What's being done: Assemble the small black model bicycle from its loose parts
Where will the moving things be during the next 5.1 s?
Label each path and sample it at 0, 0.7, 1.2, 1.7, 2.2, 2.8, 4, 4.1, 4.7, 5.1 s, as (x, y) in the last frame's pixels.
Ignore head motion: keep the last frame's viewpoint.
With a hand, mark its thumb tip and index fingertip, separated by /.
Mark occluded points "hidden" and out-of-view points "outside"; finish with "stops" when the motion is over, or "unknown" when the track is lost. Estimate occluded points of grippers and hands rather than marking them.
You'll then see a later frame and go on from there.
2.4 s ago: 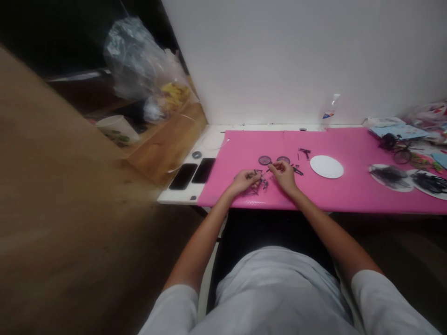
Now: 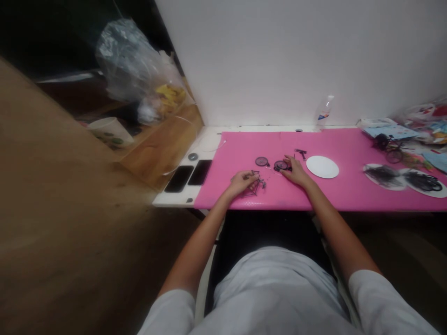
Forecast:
black spoked model bicycle wheel: (281, 166) (282, 164) (286, 156) (287, 155) (274, 163) (273, 167) (269, 171) stops
left hand: (260, 176)/(256, 180) (260, 176)/(256, 180) (260, 175)/(257, 180) (260, 179)/(260, 178) (265, 180)/(265, 176) (262, 179)/(263, 177) (259, 177)/(262, 174) stops
right hand: (281, 171)/(284, 156) (279, 169)/(282, 169) (289, 159)/(285, 157) (291, 159)/(287, 151) (275, 164)/(277, 167) (277, 167)/(273, 167) (273, 174)/(267, 170) (273, 175)/(266, 171) (273, 175)/(266, 173) (269, 176)/(264, 165)

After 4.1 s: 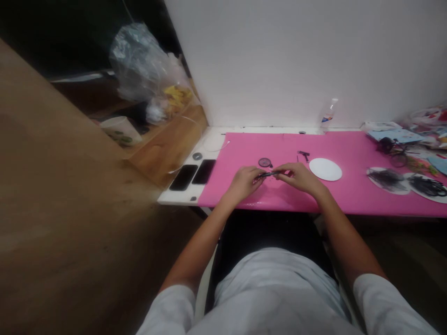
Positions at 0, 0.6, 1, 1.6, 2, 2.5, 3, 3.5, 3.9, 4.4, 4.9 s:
small black model bicycle frame: (259, 176) (260, 177) (259, 177) (260, 170) (261, 168) (261, 163) (257, 171) (256, 171) (256, 170) (257, 171) (247, 165)
black spoked model bicycle wheel: (273, 172) (273, 173) (272, 174) (270, 177) (272, 175) (277, 170) (273, 175) (272, 175) (272, 175) (272, 174) (260, 164)
left hand: (264, 178)/(266, 175) (267, 180)/(268, 176) (265, 178)/(267, 174) (260, 174)/(268, 169) (262, 175)/(268, 165) (264, 171)/(246, 148) (264, 177)/(264, 174) (267, 177)/(266, 174) (266, 176)/(266, 173) (266, 177)/(265, 174) (256, 167)/(253, 166)
right hand: (276, 176)/(270, 172) (276, 176)/(269, 174) (272, 177)/(268, 166) (268, 173)/(267, 164) (270, 171)/(272, 159) (276, 167)/(278, 154) (272, 174)/(271, 160) (272, 173)/(269, 162) (272, 171)/(269, 166) (272, 170)/(269, 165) (280, 172)/(277, 169)

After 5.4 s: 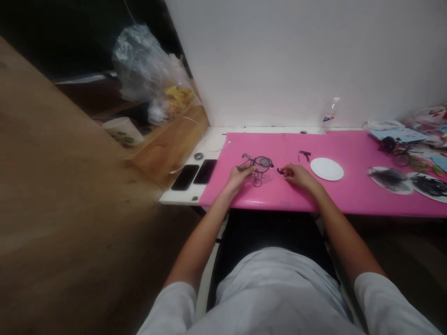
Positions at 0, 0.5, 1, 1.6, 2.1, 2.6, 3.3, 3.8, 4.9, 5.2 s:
small black model bicycle frame: (249, 165) (250, 165) (250, 165) (250, 165) (249, 165) (249, 165) (249, 164) (251, 166) (255, 171) (256, 171)
left hand: (257, 168)/(254, 166) (259, 169)/(256, 167) (259, 170)/(256, 168) (259, 170)/(256, 168) (259, 170)/(256, 168) (258, 169)/(255, 168) (257, 167)/(254, 167) (260, 169)/(257, 169) (265, 174)/(263, 175) (265, 175)/(263, 175)
right hand: (288, 178)/(281, 171) (288, 174)/(281, 171) (292, 177)/(284, 175) (281, 169)/(280, 170) (281, 168)/(276, 165) (282, 167)/(279, 167) (283, 168)/(282, 167) (279, 167)/(278, 168) (269, 175)/(270, 175) (267, 176)/(268, 176)

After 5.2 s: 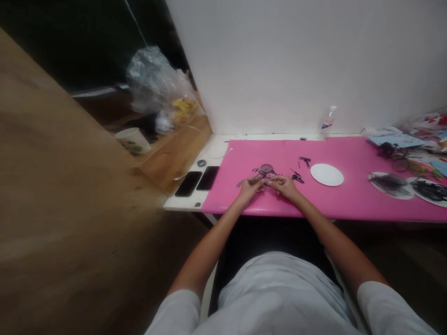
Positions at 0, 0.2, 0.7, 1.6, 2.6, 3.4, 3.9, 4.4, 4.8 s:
right hand: (268, 182)/(269, 182) (267, 183)/(267, 183) (267, 183)/(267, 183) (266, 183)/(267, 183) (267, 183)/(268, 184) (268, 182)/(270, 185) (267, 182)/(270, 185) (267, 180)/(270, 183) (275, 175)/(276, 178)

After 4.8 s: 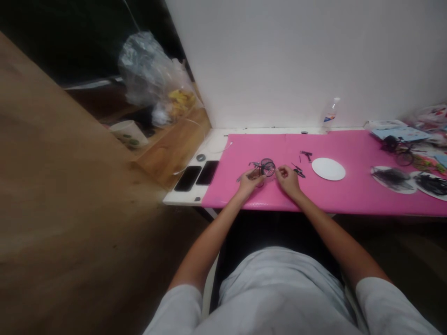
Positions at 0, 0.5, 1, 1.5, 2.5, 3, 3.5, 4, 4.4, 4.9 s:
small black model bicycle frame: (255, 170) (253, 169) (254, 169) (253, 169) (227, 160) (235, 161) (240, 164) (244, 165) (247, 167) (248, 167)
black spoked model bicycle wheel: (267, 169) (263, 169) (264, 168) (264, 168) (238, 152) (245, 157) (250, 158) (254, 161) (258, 163) (260, 164)
left hand: (266, 176)/(262, 171) (262, 173)/(259, 170) (262, 173)/(259, 170) (263, 173)/(260, 170) (239, 160)/(234, 159) (246, 163)/(242, 161) (250, 166)/(245, 163) (255, 168)/(250, 165) (257, 170)/(253, 168) (258, 171)/(254, 168)
right hand: (276, 169)/(277, 173) (281, 170)/(278, 164) (275, 179)/(272, 167) (273, 181)/(270, 171) (277, 176)/(271, 172) (285, 172)/(279, 172) (274, 178)/(276, 178) stops

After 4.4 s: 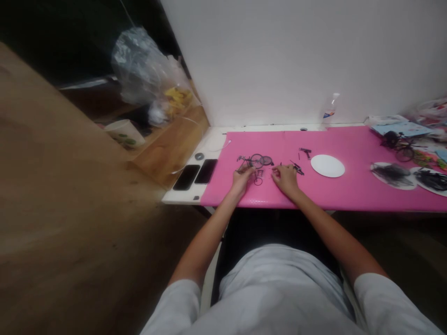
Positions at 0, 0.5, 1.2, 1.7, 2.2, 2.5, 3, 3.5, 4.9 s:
small black model bicycle frame: (246, 165) (247, 165) (248, 166) (248, 166) (254, 168) (255, 169) stops
black spoked model bicycle wheel: (256, 161) (258, 162) (259, 163) (259, 163) (264, 167) stops
left hand: (256, 167)/(252, 166) (257, 169)/(253, 166) (257, 169)/(253, 166) (258, 169)/(254, 166) (262, 173)/(259, 170) (263, 173)/(260, 171) stops

